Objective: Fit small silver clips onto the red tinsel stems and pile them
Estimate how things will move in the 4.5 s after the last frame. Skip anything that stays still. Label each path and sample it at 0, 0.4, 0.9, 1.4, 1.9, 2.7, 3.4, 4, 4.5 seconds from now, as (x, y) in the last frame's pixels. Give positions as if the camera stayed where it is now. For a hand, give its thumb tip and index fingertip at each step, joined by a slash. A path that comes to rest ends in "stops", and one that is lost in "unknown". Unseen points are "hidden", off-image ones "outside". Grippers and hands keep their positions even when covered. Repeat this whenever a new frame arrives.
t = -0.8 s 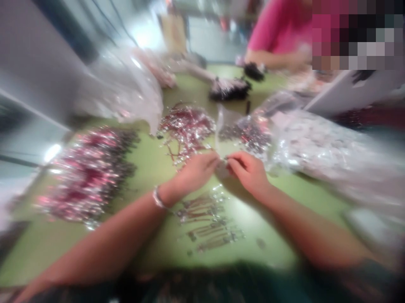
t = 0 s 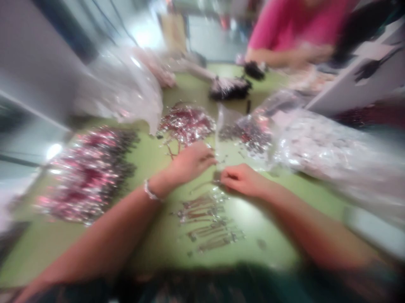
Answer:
red tinsel stem: hidden (210, 156) (210, 157) (212, 156) (217, 159) (215, 163) (216, 169) (217, 165) (218, 163)
small silver clip: hidden hidden (232, 156) (226, 159) (225, 159) (224, 164) (231, 160) (235, 153) (227, 160)
left hand: (218, 163)/(215, 163) (211, 158)/(211, 160) (210, 150)/(210, 151) (212, 150)/(208, 151) (219, 161)/(219, 167) (217, 165)/(220, 165) (216, 172)/(213, 176) (221, 164)/(218, 169) (220, 164)/(216, 175)
right hand: (223, 183)/(225, 190) (230, 158)/(226, 159) (235, 158)/(231, 159) (230, 160)/(228, 161) (230, 161)/(226, 163) (228, 165)/(229, 172) (233, 159)/(239, 169) (236, 154)/(234, 158) (230, 161)/(228, 165)

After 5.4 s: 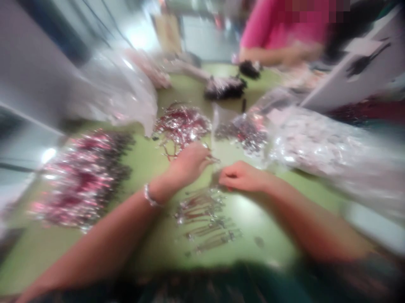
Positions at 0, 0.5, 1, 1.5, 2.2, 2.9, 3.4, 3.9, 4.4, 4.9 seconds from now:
red tinsel stem: (210, 157) (209, 154) (205, 149) (205, 151) (213, 158) (211, 171) (204, 192) (204, 189) (203, 196) hidden
red tinsel stem: hidden hidden hidden hidden hidden hidden hidden hidden (202, 150) (208, 158)
small silver clip: hidden hidden (228, 150) (211, 152) (221, 157) (217, 170) hidden hidden hidden hidden
left hand: (213, 162)/(209, 165) (207, 153)/(205, 157) (200, 150)/(202, 139) (206, 155)/(211, 154) (215, 160)/(216, 163) (211, 170)/(212, 173) (203, 192)/(192, 199) (209, 189)/(199, 195) (202, 149)/(204, 158) (215, 160)/(214, 165)
right hand: (220, 183)/(228, 191) (242, 149)/(242, 153) (233, 153)/(229, 152) (213, 174)/(210, 177) (225, 160)/(220, 160) (219, 170)/(222, 180) (253, 140)/(256, 139) (251, 153)/(249, 153) (239, 162)/(241, 165) (233, 158)/(230, 159)

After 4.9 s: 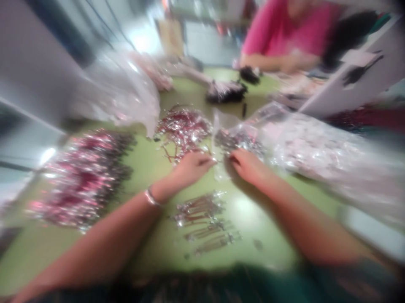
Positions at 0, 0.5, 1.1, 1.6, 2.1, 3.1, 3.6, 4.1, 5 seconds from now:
red tinsel stem: (208, 160) (212, 164) (212, 189) (207, 195) hidden hidden hidden hidden hidden
red tinsel stem: hidden hidden hidden (211, 159) (206, 151) (214, 175) (206, 191) (204, 195) hidden
red tinsel stem: hidden hidden hidden hidden hidden hidden hidden (200, 146) (206, 154)
small silver clip: (228, 157) (219, 163) (224, 186) hidden hidden hidden hidden hidden hidden
small silver clip: hidden hidden hidden hidden (229, 157) (220, 174) (219, 190) hidden hidden
left hand: (215, 162)/(215, 167) (215, 163)/(215, 172) (220, 167)/(219, 170) (212, 159)/(213, 163) (208, 153)/(207, 155) (213, 179)/(214, 181) (211, 158)/(213, 154) (200, 144)/(203, 147) (212, 155)/(212, 160)
right hand: (233, 161)/(230, 162) (225, 166)/(220, 169) (229, 185)/(233, 193) (233, 157)/(232, 160) (231, 159)/(231, 164) (222, 178)/(228, 186) (223, 190)/(225, 196) (232, 156)/(231, 160) (230, 154)/(227, 153)

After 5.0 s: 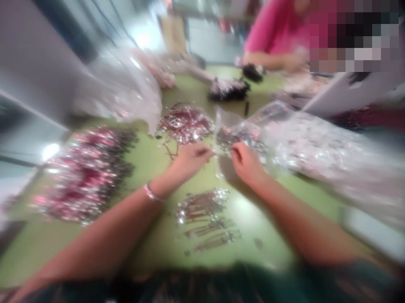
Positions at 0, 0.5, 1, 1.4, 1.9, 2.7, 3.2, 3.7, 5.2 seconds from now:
red tinsel stem: (208, 152) (213, 159) (214, 173) (208, 192) hidden hidden hidden hidden hidden
red tinsel stem: hidden hidden hidden hidden (189, 152) (206, 159) (181, 134) (215, 160) (209, 194)
small silver clip: (231, 149) (220, 159) (220, 172) hidden hidden hidden hidden hidden hidden
left hand: (214, 153)/(213, 158) (216, 160)/(217, 164) (214, 172)/(216, 175) (189, 164)/(176, 160) (190, 151)/(184, 156) (207, 167)/(205, 171) (182, 126)/(180, 132) (218, 160)/(219, 167) (187, 156)/(184, 158)
right hand: (232, 152)/(229, 152) (226, 161)/(220, 163) (223, 174)/(228, 183) (220, 171)/(229, 188) (237, 152)/(235, 155) (223, 158)/(224, 160) (229, 157)/(226, 158) (229, 157)/(225, 158) (231, 155)/(231, 157)

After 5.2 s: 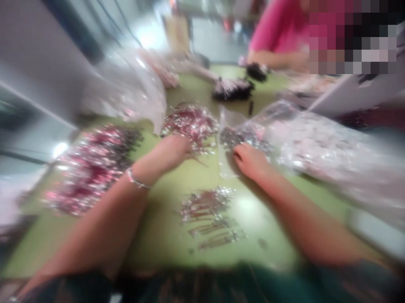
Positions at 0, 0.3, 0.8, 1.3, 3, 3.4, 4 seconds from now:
red tinsel stem: (192, 151) (208, 155) (194, 134) (215, 157) (207, 193) hidden hidden
red tinsel stem: hidden hidden hidden hidden (208, 147) (205, 145) (215, 158)
small silver clip: hidden hidden (238, 153) (226, 156) hidden hidden hidden
left hand: (191, 155)/(187, 157) (204, 166)/(203, 168) (197, 130)/(197, 134) (220, 159)/(220, 162) (209, 147)/(208, 152) (208, 146)/(207, 150) (221, 161)/(218, 165)
right hand: (235, 155)/(234, 156) (236, 160)/(240, 162) (240, 157)/(236, 160) (231, 158)/(227, 158) (232, 156)/(235, 155) (239, 155)/(238, 157) (229, 158)/(225, 159)

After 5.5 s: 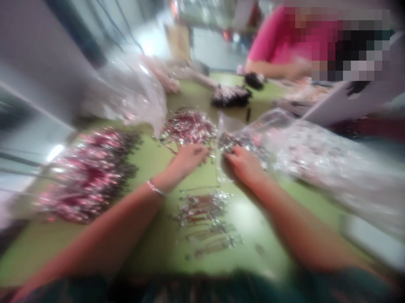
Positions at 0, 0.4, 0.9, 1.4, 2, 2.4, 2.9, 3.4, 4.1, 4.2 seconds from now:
red tinsel stem: (206, 151) (207, 154) (210, 158) (215, 160) (214, 166) (215, 163) (217, 173) (201, 189) stops
small silver clip: hidden hidden (229, 157) (222, 161) (222, 166) (221, 163) (222, 172) hidden hidden hidden
left hand: (209, 151)/(205, 161) (211, 156)/(208, 164) (217, 161)/(213, 168) (219, 162)/(216, 170) (214, 167)/(216, 171) (216, 163)/(216, 170) (209, 172)/(216, 175) (178, 152)/(184, 153) (190, 142)/(193, 140) (208, 158)/(212, 153)
right hand: (228, 158)/(226, 158) (231, 161)/(230, 164) (232, 159)/(230, 160) (225, 160)/(227, 162) (224, 166)/(227, 169) (223, 164)/(225, 167) (221, 169)/(226, 176) (219, 180)/(221, 187) (240, 155)/(240, 159) (239, 156)/(240, 160)

